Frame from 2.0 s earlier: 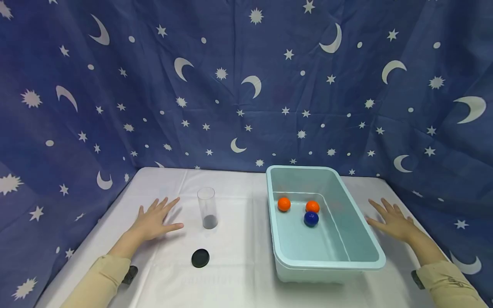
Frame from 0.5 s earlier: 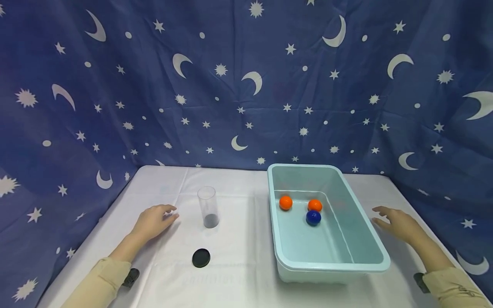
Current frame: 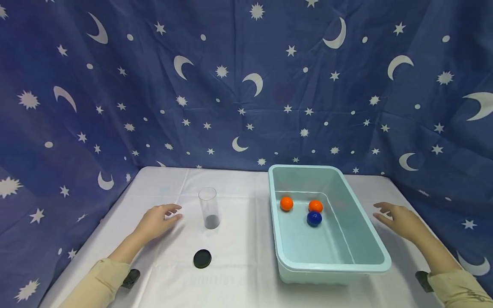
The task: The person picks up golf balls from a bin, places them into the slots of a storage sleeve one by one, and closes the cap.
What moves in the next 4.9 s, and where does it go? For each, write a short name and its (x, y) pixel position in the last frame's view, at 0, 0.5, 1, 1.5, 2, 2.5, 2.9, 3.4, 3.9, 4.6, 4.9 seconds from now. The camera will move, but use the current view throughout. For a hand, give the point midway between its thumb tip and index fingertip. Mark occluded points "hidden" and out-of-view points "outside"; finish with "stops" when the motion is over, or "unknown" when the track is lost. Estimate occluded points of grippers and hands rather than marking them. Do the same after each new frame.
left hand: (181, 212) (188, 209) (197, 206) (203, 203) (208, 202) stops
right hand: (373, 212) (371, 204) (369, 195) (356, 189) (337, 189) (323, 188) (312, 189) (301, 190) (293, 192) (287, 200) (284, 201)

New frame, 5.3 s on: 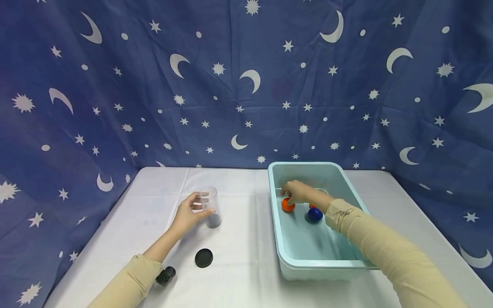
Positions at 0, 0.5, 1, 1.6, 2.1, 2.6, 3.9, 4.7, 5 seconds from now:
clear plastic sleeve: (211, 207) (212, 207) (213, 206) (216, 205) (224, 203) (231, 198) (244, 197) (249, 197) (251, 199)
orange golf ball: (288, 204) (287, 207) (290, 206) (293, 202) (292, 197) (291, 189) (278, 177) (267, 179) (264, 182)
left hand: (211, 202) (211, 202) (212, 200) (216, 198) (226, 196) (233, 192) (248, 190) (254, 191) (256, 192)
right hand: (283, 200) (283, 206) (287, 205) (289, 201) (289, 196) (287, 188) (279, 174) (268, 176) (266, 176)

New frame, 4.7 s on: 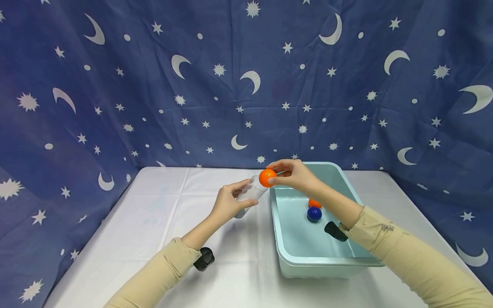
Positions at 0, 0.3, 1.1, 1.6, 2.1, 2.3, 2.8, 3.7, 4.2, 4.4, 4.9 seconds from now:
orange golf ball: (267, 178) (264, 180) (243, 212) stops
blue golf ball: (314, 214) (314, 214) (314, 214) (314, 214) (314, 214) (314, 214) (314, 214) (314, 215) (306, 213) (303, 213) (298, 212)
right hand: (268, 175) (266, 175) (283, 180) (288, 187) (295, 194) (299, 199) (306, 206) (309, 212) (306, 212) (302, 213) (296, 212)

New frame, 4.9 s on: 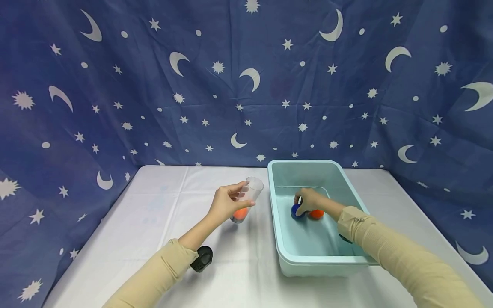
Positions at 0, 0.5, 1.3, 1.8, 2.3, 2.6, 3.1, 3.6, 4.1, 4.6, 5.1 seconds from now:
blue golf ball: (298, 210) (297, 201) (286, 177) (276, 177) (265, 178) (260, 183) (251, 201) (247, 201) (243, 200) stops
right hand: (296, 210) (294, 201) (286, 177) (278, 174) (266, 176) (266, 173) (280, 177) (290, 185) (296, 189) (301, 195) (309, 201)

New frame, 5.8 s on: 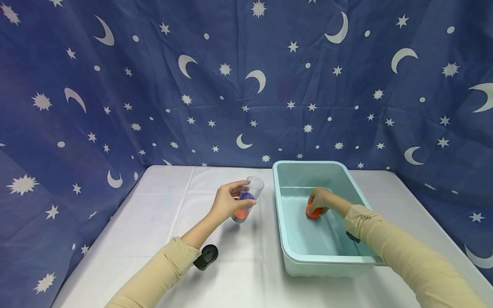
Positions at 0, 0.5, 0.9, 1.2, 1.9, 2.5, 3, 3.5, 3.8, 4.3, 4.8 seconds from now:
clear plastic sleeve: (247, 199) (248, 198) (250, 200) (252, 199) (253, 200) (254, 199) (256, 199) (256, 199) (252, 198) (241, 197) (228, 197)
orange golf ball: (242, 212) (242, 212) (245, 214) (246, 213) (248, 214) (249, 213) (251, 212) (251, 213) (248, 212) (238, 210) (225, 209)
blue golf ball: (246, 199) (247, 199) (250, 201) (251, 199) (253, 200) (253, 200) (256, 199) (255, 200) (251, 199) (240, 198) (227, 199)
orange golf ball: (313, 210) (309, 202) (306, 190) (305, 180) (296, 172) (280, 171) (274, 174) (264, 190) (258, 188) (245, 187) (230, 187)
left hand: (251, 191) (252, 191) (255, 193) (255, 191) (257, 192) (258, 191) (260, 190) (260, 191) (255, 190) (244, 189) (230, 189)
right hand: (308, 210) (304, 202) (300, 189) (298, 177) (291, 169) (276, 167) (270, 169) (272, 168) (274, 168) (275, 171) (269, 177)

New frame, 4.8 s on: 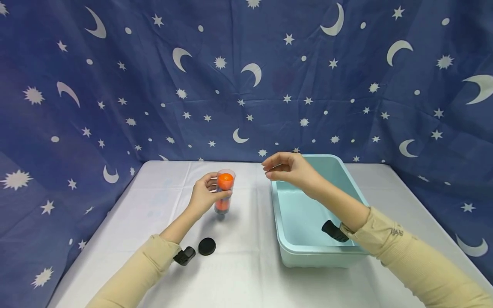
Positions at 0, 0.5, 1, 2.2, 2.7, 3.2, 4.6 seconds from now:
clear plastic sleeve: (224, 192) (214, 191) (203, 195) (197, 203) stops
orange golf ball: (222, 204) (213, 203) (203, 207) (200, 214) stops
blue golf ball: (223, 193) (213, 193) (203, 196) (197, 204) stops
orange golf ball: (225, 181) (214, 181) (202, 185) (194, 194) stops
left hand: (226, 183) (215, 183) (203, 187) (197, 196) stops
right hand: (264, 171) (251, 174) (225, 182) (200, 232) (200, 237) (204, 241) (204, 247)

